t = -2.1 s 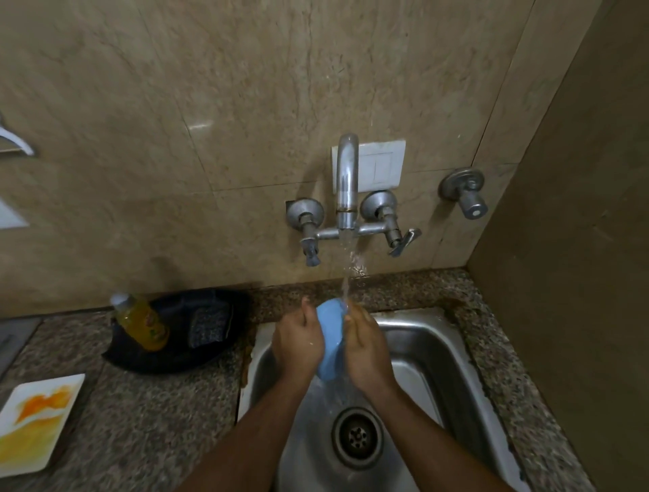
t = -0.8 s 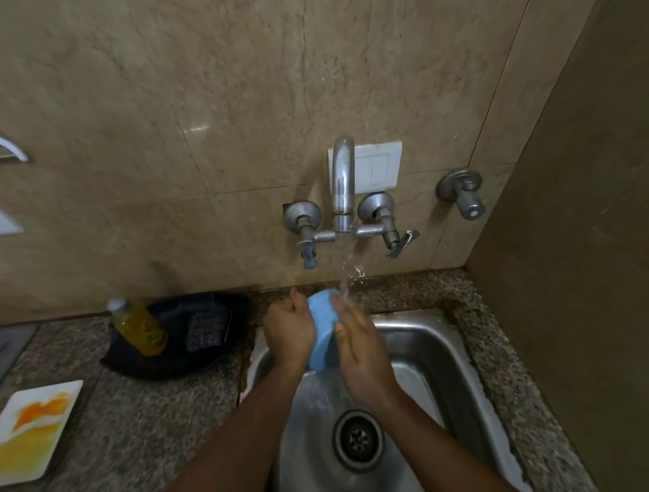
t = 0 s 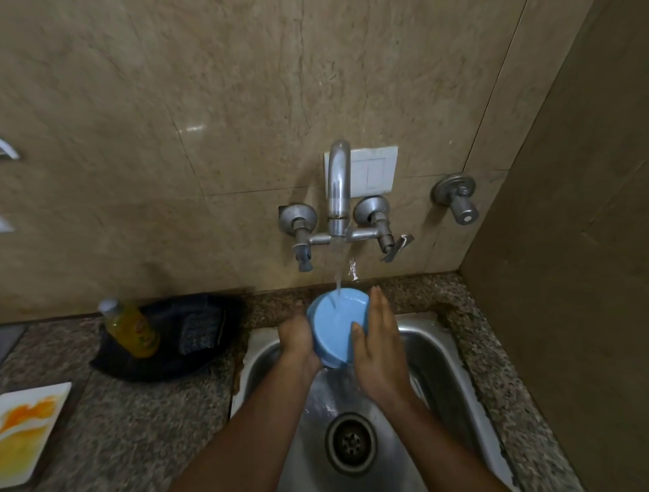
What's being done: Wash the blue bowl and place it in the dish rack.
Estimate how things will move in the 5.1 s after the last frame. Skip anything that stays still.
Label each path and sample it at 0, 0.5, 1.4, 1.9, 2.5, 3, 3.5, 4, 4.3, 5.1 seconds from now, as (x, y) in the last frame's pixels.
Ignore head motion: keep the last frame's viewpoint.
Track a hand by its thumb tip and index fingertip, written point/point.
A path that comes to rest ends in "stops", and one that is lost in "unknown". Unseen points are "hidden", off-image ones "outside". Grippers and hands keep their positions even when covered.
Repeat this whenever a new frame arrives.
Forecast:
blue plastic bowl: (338, 326) (331, 315) (345, 336) (341, 329) (339, 325) (343, 326) (346, 342) (305, 365) (292, 378) (310, 376)
left hand: (311, 308)/(325, 314) (295, 317)/(302, 318) (303, 322)/(322, 326) (305, 299)/(320, 313) (306, 300)/(314, 308) (319, 323)/(325, 312) (313, 318)/(329, 326) (312, 370)/(292, 338) (298, 415)/(278, 359) (287, 421)/(285, 355)
right hand: (354, 321)/(370, 287) (314, 349)/(315, 303) (373, 317)/(371, 297) (366, 318)/(349, 327) (370, 298)/(358, 301) (361, 339)/(355, 314) (365, 351)/(358, 339) (388, 241)/(385, 242) (387, 244)/(387, 249) (341, 385)/(331, 337)

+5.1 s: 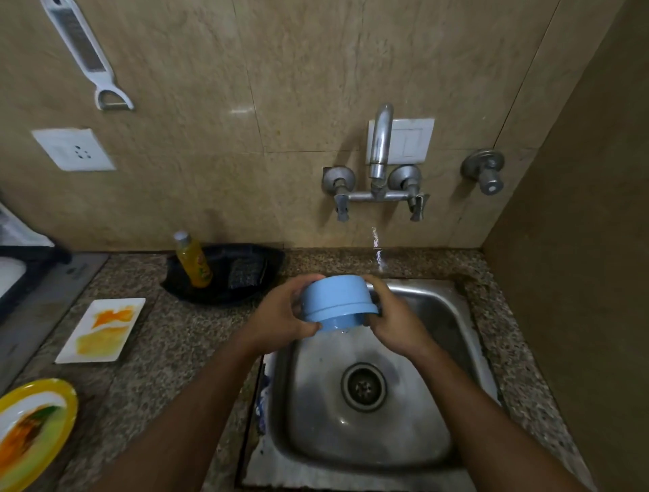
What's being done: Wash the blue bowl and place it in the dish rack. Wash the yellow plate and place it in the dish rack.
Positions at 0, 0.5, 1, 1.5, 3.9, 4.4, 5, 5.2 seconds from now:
blue plastic bowl: (339, 301) (344, 308) (346, 307) (340, 297) outside outside stops
left hand: (319, 330)/(321, 283) (324, 336)/(335, 284) (327, 335)/(333, 286) (313, 319)/(317, 272) outside outside outside outside
right hand: (364, 313)/(359, 275) (364, 322)/(361, 289) (372, 323)/(365, 290) (364, 311)/(362, 277) outside outside (42, 384)/(64, 367) (55, 400)/(73, 385)

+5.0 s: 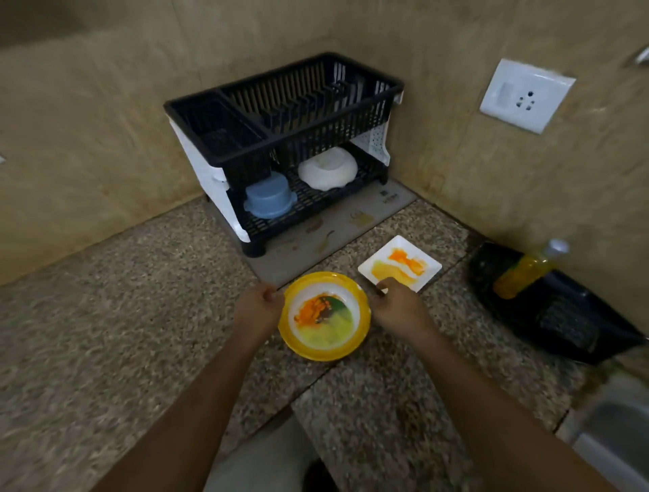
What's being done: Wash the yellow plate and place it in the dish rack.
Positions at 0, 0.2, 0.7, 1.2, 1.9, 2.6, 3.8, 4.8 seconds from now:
yellow-rimmed round plate: (324, 317) (324, 316) (420, 358) outside outside outside outside outside
left hand: (280, 295)/(282, 303) (286, 300)/(286, 301) (379, 331)/(385, 334) (639, 449)/(642, 449) outside outside outside outside
right hand: (367, 294)/(377, 287) (359, 309)/(367, 302) (473, 374)/(476, 368) outside outside outside outside outside

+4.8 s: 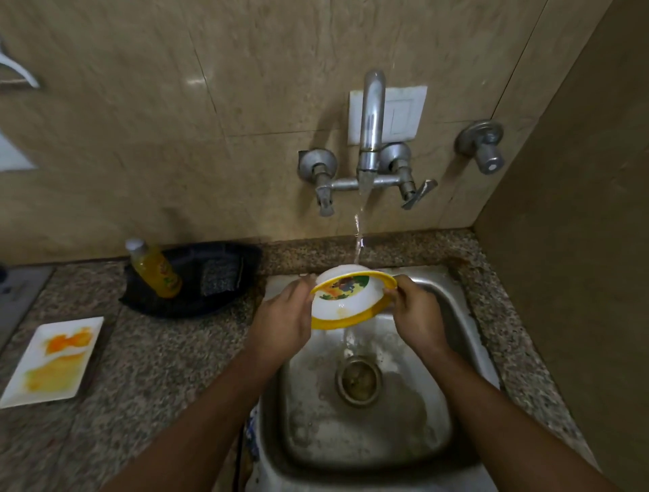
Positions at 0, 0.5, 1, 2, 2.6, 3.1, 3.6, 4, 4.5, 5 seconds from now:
yellow-rimmed round plate: (350, 297) (363, 286) (367, 290) (355, 273) (354, 278) (359, 301) (370, 282) (369, 275) (356, 289) (353, 283)
left hand: (310, 295)/(313, 278) (321, 254)/(334, 264) (324, 256)/(332, 270) (317, 237)/(330, 249) (317, 256)/(323, 262) (345, 248)/(344, 275) (330, 247)/(342, 265) (328, 239)/(339, 259) (329, 243)/(335, 264) (313, 246)/(325, 259)
right hand: (389, 288)/(387, 293) (353, 291)/(355, 274) (328, 312)/(331, 281) (363, 334)/(335, 296) (377, 316)/(365, 306) (392, 327)/(375, 290) (335, 336)/(340, 280) (341, 331)/(332, 282) (366, 348)/(343, 316) (343, 339)/(321, 300)

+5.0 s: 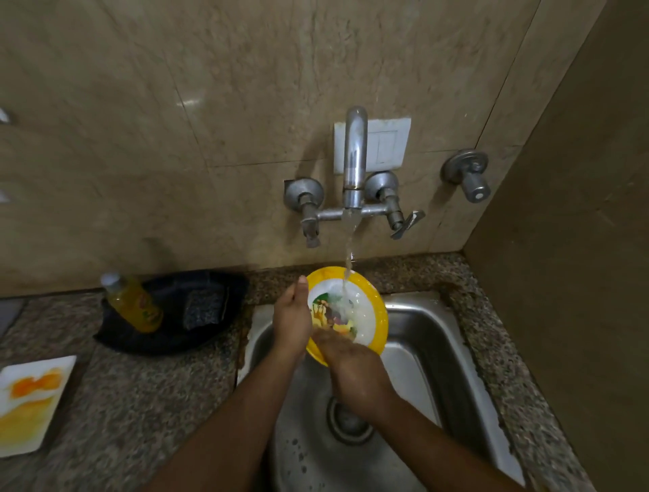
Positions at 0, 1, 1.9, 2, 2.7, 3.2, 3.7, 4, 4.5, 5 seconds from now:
yellow-rimmed round plate: (343, 315) (342, 313) (341, 319) (343, 321) (370, 318) (364, 328) (360, 300) (353, 298) (341, 292) (335, 322)
left hand: (300, 277)/(313, 291) (313, 272)/(324, 291) (327, 330)/(332, 302) (326, 336)/(331, 307) (329, 283)/(338, 300) (332, 286)/(338, 300) (326, 268)/(336, 281) (318, 261)/(330, 273) (319, 276)/(322, 278) (301, 289)/(310, 293)
right hand: (333, 376)/(310, 334) (360, 383)/(338, 342) (385, 361)/(376, 342) (385, 363)/(377, 346) (320, 345)/(333, 308) (340, 348)/(339, 305) (323, 358)/(321, 307) (344, 370)/(320, 321) (344, 361)/(328, 326) (364, 373)/(347, 329)

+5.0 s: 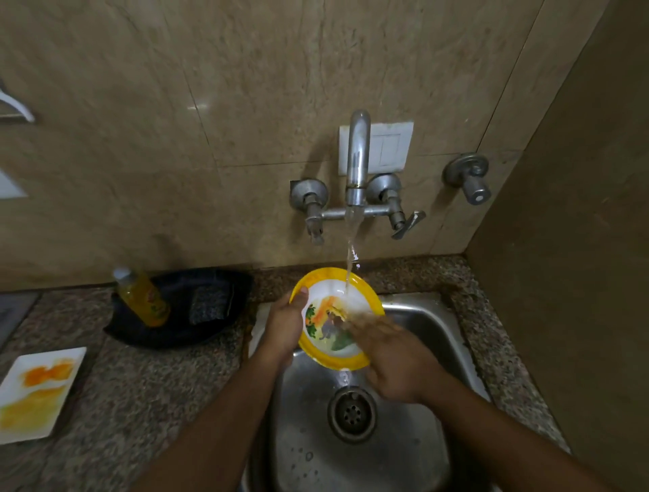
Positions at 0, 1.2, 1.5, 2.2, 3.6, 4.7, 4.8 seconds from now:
yellow-rimmed round plate: (337, 319) (374, 332) (343, 334) (340, 343) (327, 353) (358, 313) (366, 311)
left hand: (305, 286)/(313, 290) (328, 299)/(343, 303) (305, 317)/(319, 312) (296, 299)/(309, 320) (312, 295)/(310, 323) (316, 290)/(333, 293) (326, 287)/(341, 289)
right hand: (364, 369)/(348, 326) (340, 335)/(340, 295) (366, 323)/(367, 276) (310, 337)/(320, 298) (339, 326)/(334, 289) (384, 316)/(385, 301) (395, 316)/(395, 301)

